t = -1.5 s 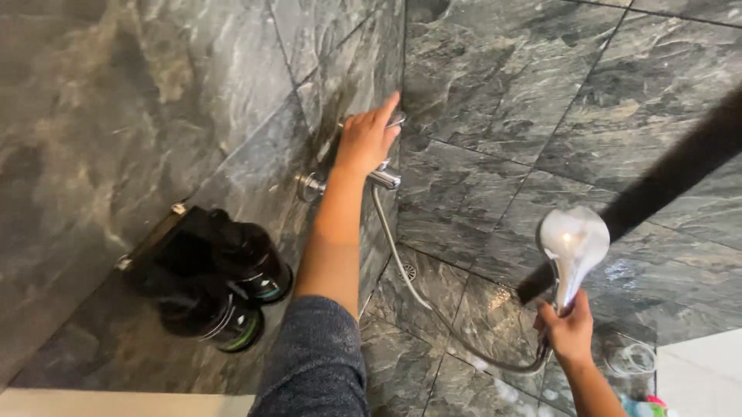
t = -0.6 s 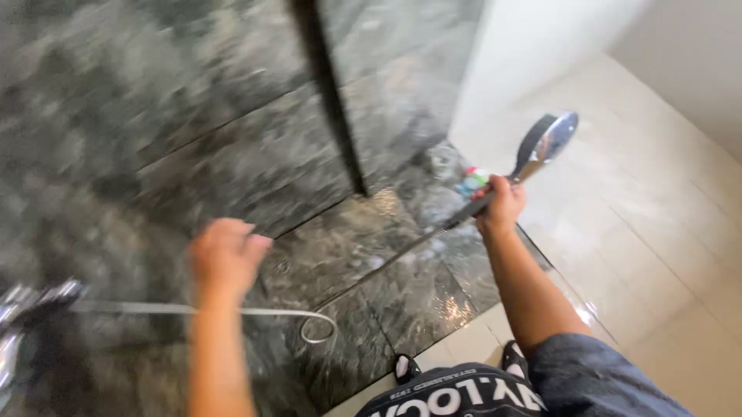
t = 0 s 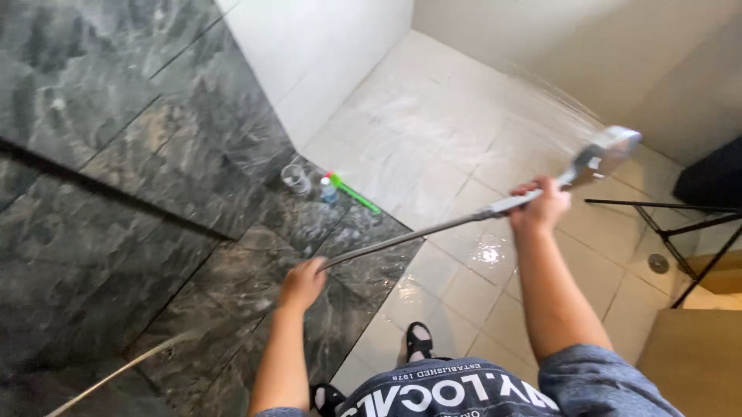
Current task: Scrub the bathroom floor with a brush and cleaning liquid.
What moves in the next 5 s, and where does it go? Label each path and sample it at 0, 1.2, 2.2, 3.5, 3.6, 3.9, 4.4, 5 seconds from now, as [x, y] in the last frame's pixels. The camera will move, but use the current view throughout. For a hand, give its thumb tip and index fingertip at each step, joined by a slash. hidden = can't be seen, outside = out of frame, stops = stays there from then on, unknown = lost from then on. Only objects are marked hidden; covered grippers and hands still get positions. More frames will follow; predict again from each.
chrome handheld shower head: [594, 162] [736, 225] [669, 145] outside outside outside outside [620, 74]
flexible metal shower hose: [354, 254] [441, 256] [434, 179] [434, 104] [435, 105] [433, 105] [411, 149] [312, 214]
left hand: [322, 272]/[320, 261] [410, 262]/[401, 259] [418, 186]/[403, 186] [423, 123]/[413, 125] [424, 123]/[414, 126] [424, 120]/[414, 122] [394, 172]/[385, 162] [291, 237]/[282, 249]
right hand: [542, 177]/[548, 180] [667, 225]/[668, 232] [617, 152]/[619, 156] [525, 22]/[528, 22] [522, 18]/[525, 20] [524, 10]/[529, 14] outside [586, 96]/[586, 105]

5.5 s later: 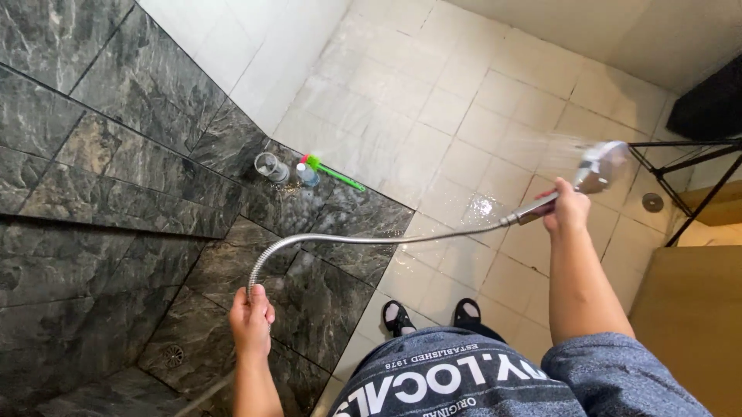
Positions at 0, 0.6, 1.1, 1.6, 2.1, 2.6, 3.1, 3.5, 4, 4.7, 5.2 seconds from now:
chrome handheld shower head: [596, 171] [604, 203] [583, 179] [624, 171] [673, 175] [656, 186] [653, 173] [655, 162] [623, 142] [672, 143] [663, 136]
flexible metal shower hose: [284, 242] [318, 253] [352, 263] [363, 262] [383, 266] [393, 262] [386, 236] [407, 218] [389, 233] [382, 203] [386, 221]
left hand: [254, 286]/[259, 299] [299, 275]/[294, 284] [334, 275]/[322, 279] [342, 273]/[329, 277] [360, 275]/[347, 276] [369, 279]/[351, 280] [361, 248]/[348, 246] [383, 232]/[370, 232] [375, 245]/[350, 248] [366, 220]/[351, 225] [371, 237]/[355, 237]
right hand: [557, 180]/[555, 186] [563, 200]/[562, 204] [564, 190]/[565, 192] [581, 177]/[581, 180] [619, 177]/[621, 181] [605, 184]/[607, 190] [599, 176]/[606, 179] [615, 172]/[620, 174] [575, 169]/[582, 169] [618, 164]/[622, 168] [645, 125]/[649, 132]

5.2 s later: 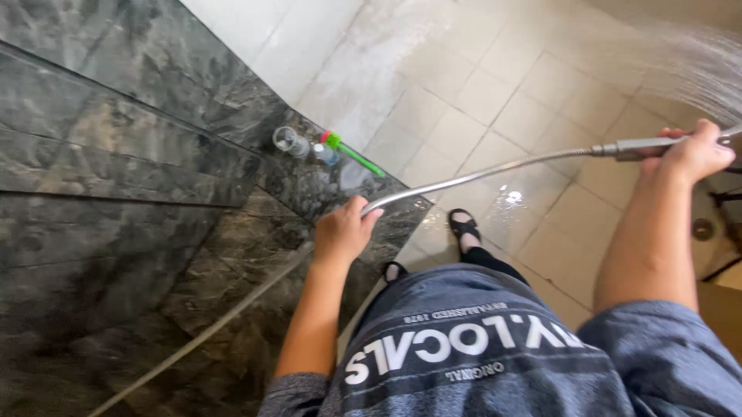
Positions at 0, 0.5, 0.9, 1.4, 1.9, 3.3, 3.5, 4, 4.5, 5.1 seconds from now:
chrome handheld shower head: [721, 137] outside outside [724, 6] outside outside outside outside outside outside
flexible metal shower hose: [400, 195] [427, 171] [435, 166] [424, 158] [429, 156] [406, 207] [376, 218] [353, 202] [377, 218] [369, 219]
left hand: [382, 210]/[365, 208] [406, 193]/[387, 197] [420, 189]/[400, 192] [406, 186]/[389, 188] [413, 185]/[394, 189] [381, 238]/[368, 229] [353, 248]/[337, 244] [332, 236]/[318, 244] [355, 246]/[345, 255] [350, 244]/[338, 258]
right hand: [704, 121]/[706, 130] [686, 64]/[681, 70] [679, 49]/[679, 55] [655, 27]/[661, 32] outside outside/[682, 1] outside/[690, 4] [641, 5]/[642, 17] [610, 15]/[625, 15] [579, 28]/[593, 23]

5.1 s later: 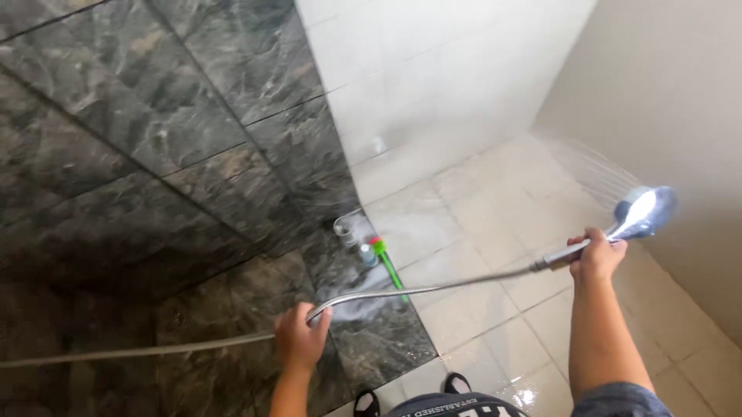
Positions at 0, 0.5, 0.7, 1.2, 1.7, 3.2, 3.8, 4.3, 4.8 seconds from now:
chrome handheld shower head: [636, 217] [650, 235] [644, 234] [628, 243] [613, 240] [670, 241] [631, 205] [557, 189] [595, 186]
flexible metal shower hose: [354, 297] [347, 324] [349, 316] [348, 308] [337, 311] [335, 290] [320, 310] [315, 316] [322, 310]
left hand: [328, 308]/[313, 316] [321, 335]/[306, 347] [322, 332]/[307, 338] [332, 319]/[314, 321] [323, 322]/[306, 329] [319, 303]/[301, 305] [302, 326]/[285, 328] [299, 331]/[282, 336] [308, 332]/[290, 337]
right hand: [589, 227]/[604, 228] [596, 244]/[611, 248] [605, 247]/[613, 250] [599, 254]/[604, 257] [584, 250]/[588, 254] [616, 242]/[618, 248] [578, 215]/[585, 218] [524, 212]/[533, 210] [562, 201]/[566, 204]

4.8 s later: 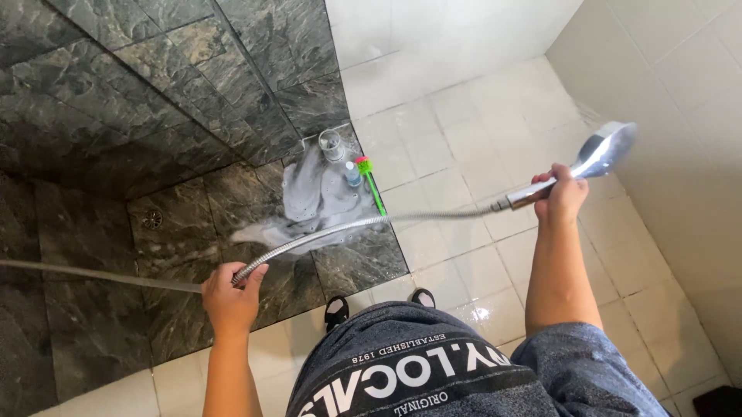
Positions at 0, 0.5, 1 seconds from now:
chrome handheld shower head: [598, 154] [587, 143] [553, 119]
flexible metal shower hose: [284, 248] [286, 263] [286, 291]
left hand: [266, 269]/[247, 272] [269, 277]/[248, 282] [273, 314]/[252, 326]
right hand: [559, 166]/[562, 170] [545, 160]/[550, 160] [525, 138]/[529, 140]

